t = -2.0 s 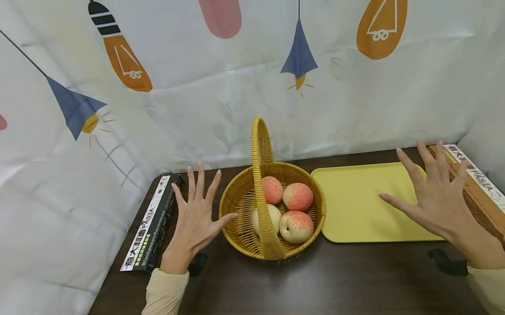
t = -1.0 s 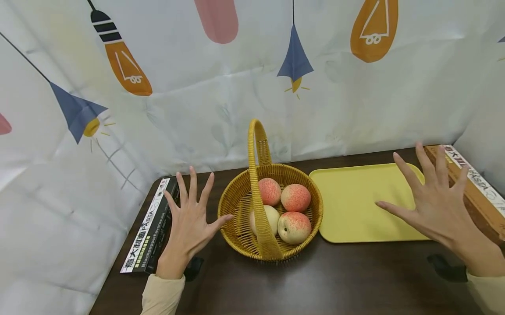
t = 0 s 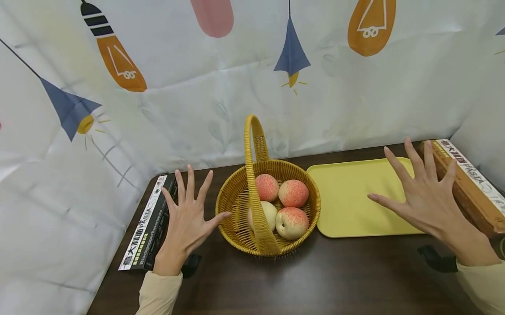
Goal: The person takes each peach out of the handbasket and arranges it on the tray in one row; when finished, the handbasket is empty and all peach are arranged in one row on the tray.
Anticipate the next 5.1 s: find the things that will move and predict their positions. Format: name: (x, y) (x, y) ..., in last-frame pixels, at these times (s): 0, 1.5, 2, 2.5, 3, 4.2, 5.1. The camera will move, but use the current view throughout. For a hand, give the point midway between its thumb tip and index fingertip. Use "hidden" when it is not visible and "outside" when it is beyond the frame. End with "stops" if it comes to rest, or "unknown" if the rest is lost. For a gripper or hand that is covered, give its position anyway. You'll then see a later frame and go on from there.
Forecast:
pink peach: (294, 193) (294, 193) (294, 193) (294, 193) (292, 192) (318, 162) (338, 193)
left hand: (210, 193) (211, 197) (222, 204) (225, 207) stops
right hand: (373, 174) (374, 178) (306, 185) (281, 195) (279, 202) (305, 166) (325, 197)

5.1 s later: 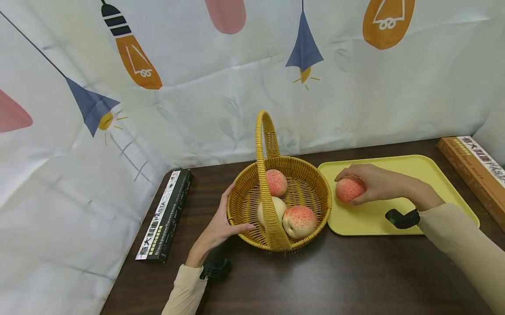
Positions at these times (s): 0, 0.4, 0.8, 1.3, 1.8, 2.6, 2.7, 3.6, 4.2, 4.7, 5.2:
pink peach: (350, 190) (339, 187) (341, 183) stops
pink and cream peach: (300, 222) (300, 222) (300, 222) (300, 222) (300, 222) (293, 220) (292, 221) (359, 178) (392, 185) (379, 188) (377, 188)
right hand: (337, 194) (326, 190) (328, 185) (327, 180) (293, 202) (276, 229) (274, 229) (344, 184) (376, 192) (364, 192) (365, 189)

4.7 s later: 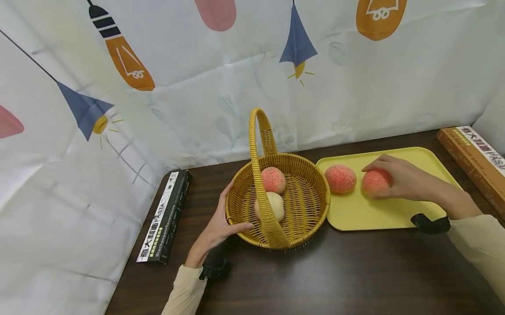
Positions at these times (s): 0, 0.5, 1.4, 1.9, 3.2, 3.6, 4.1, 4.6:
pale cream peach: (270, 207) (270, 207) (270, 207) (270, 207) (277, 212) (280, 215) (289, 203) (363, 155)
right hand: (362, 187) (363, 184) (342, 170) (266, 204) (266, 219) (268, 223) (275, 209) (351, 157)

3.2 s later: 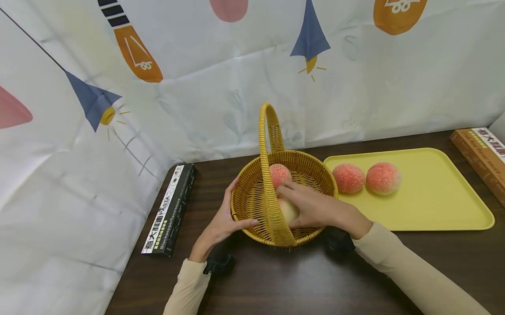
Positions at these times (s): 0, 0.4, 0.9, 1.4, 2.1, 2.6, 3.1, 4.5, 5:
pale cream peach: (285, 210) (287, 214) (297, 202) (375, 155) (437, 159) (422, 174) (414, 174) (416, 178) (416, 178)
right hand: (272, 217) (274, 220) (282, 207) (363, 156) (427, 154) (412, 167) (402, 169) (374, 141) (272, 161)

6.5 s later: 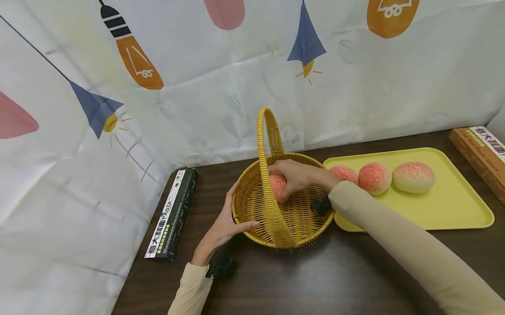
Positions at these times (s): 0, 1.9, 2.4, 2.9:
pink peach: (278, 186) hidden (454, 179) (454, 179)

